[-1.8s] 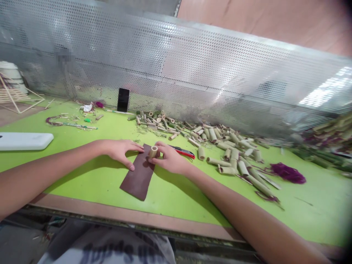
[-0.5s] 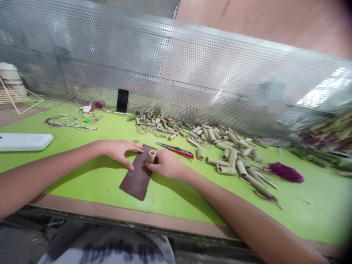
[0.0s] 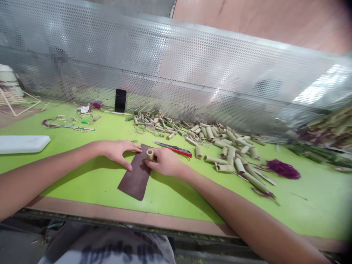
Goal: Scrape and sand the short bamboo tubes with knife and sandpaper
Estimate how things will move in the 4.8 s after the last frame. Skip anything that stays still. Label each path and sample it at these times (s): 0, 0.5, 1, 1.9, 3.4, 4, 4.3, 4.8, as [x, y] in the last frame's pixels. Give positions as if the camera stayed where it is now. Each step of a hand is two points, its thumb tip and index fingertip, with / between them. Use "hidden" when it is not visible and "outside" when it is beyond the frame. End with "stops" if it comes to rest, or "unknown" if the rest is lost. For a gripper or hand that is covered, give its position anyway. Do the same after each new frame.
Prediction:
short pale green bamboo tube: [150, 155] [149, 156] [149, 157] [147, 158] [138, 173] [141, 167] [149, 157] [146, 159]
right hand: [146, 164]/[152, 165] [147, 165]/[152, 165] [145, 166]/[150, 166] [144, 163]/[146, 162] [141, 180]/[136, 170] [141, 170]/[136, 164] [145, 160]/[145, 157] [144, 161]/[140, 159]

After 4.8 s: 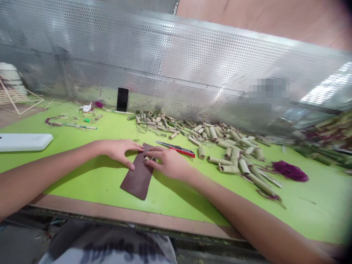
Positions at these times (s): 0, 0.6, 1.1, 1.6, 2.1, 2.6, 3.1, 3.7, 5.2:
short pale green bamboo tube: [149, 158] [146, 162] [149, 159] [153, 154] [152, 155] [156, 152] [154, 154] [154, 152] [143, 174]
right hand: [146, 160]/[143, 158] [144, 164]/[143, 162] [146, 165]/[146, 159] [149, 156]/[148, 154] [149, 162]/[149, 153] [152, 152]/[152, 156] [149, 156]/[148, 157] [150, 155]/[151, 153] [142, 182]/[139, 168]

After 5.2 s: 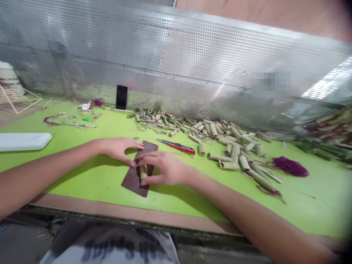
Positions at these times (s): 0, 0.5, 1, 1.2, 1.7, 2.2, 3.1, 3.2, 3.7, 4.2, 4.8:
short pale green bamboo tube: [144, 172] [140, 175] [142, 168] [152, 155] [152, 156] [148, 159] [151, 153] [146, 160] [151, 156] [146, 156] [144, 154]
right hand: [142, 180]/[139, 167] [139, 184]/[136, 169] [140, 176]/[139, 166] [147, 162]/[151, 156] [150, 161]/[148, 154] [145, 163]/[140, 155] [146, 158]/[151, 154] [141, 167]/[145, 162] [144, 163]/[149, 154] [147, 164]/[149, 160] [145, 164]/[144, 160]

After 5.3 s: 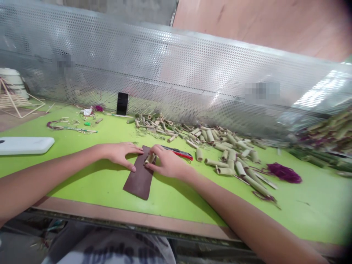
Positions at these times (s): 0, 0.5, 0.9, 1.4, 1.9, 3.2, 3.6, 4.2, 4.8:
short pale green bamboo tube: [150, 158] [146, 162] [143, 167] [141, 172] [142, 172] [162, 141] [189, 129] [201, 134] hidden
right hand: [146, 165]/[149, 159] [145, 166]/[144, 162] [143, 173]/[139, 166] [141, 176]/[136, 171] [142, 179]/[136, 171] [157, 145]/[157, 139] [187, 124]/[182, 131] [196, 135]/[198, 134] [179, 142]/[177, 136]

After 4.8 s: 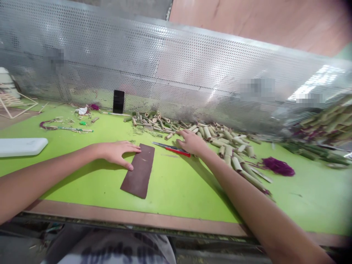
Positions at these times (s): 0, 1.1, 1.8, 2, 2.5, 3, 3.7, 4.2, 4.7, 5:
slim pale bamboo tube: [169, 136] [170, 137] [176, 132] [172, 131] [166, 135] [164, 140] [159, 143] [150, 154] [149, 156] [150, 158]
right hand: [176, 139]/[175, 134] [174, 142]/[167, 137] [174, 130]/[173, 132] [170, 130]/[172, 134] [167, 135]/[166, 138] [165, 140]/[164, 142] [160, 140]/[159, 144] [148, 160]/[147, 153] [145, 162]/[150, 159] [146, 159]/[151, 158]

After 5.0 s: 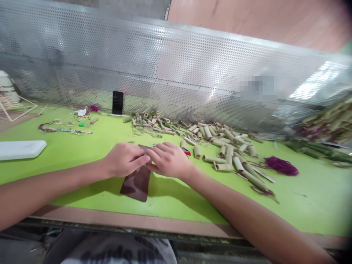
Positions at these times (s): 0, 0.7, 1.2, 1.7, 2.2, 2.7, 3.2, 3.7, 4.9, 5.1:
slim pale bamboo tube: [149, 160] [148, 157] [150, 154] [145, 155] [148, 156] [146, 156] [144, 156] [141, 159] [146, 155] [144, 154]
left hand: [150, 158]/[138, 165] [146, 158]/[137, 167] [146, 155]/[138, 165] [151, 169]/[140, 155] [150, 154]/[139, 158] [144, 149]/[137, 157] [143, 152]/[137, 158] [145, 152]/[136, 158] [141, 153]/[131, 155] [142, 150]/[133, 154]
right hand: [145, 160]/[150, 159] [147, 158]/[147, 156] [148, 156]/[148, 151] [145, 159]/[147, 155] [144, 158]/[147, 158] [143, 159]/[147, 157] [143, 161]/[145, 157] [142, 158]/[143, 156] [142, 159]/[142, 154] [142, 158]/[142, 153]

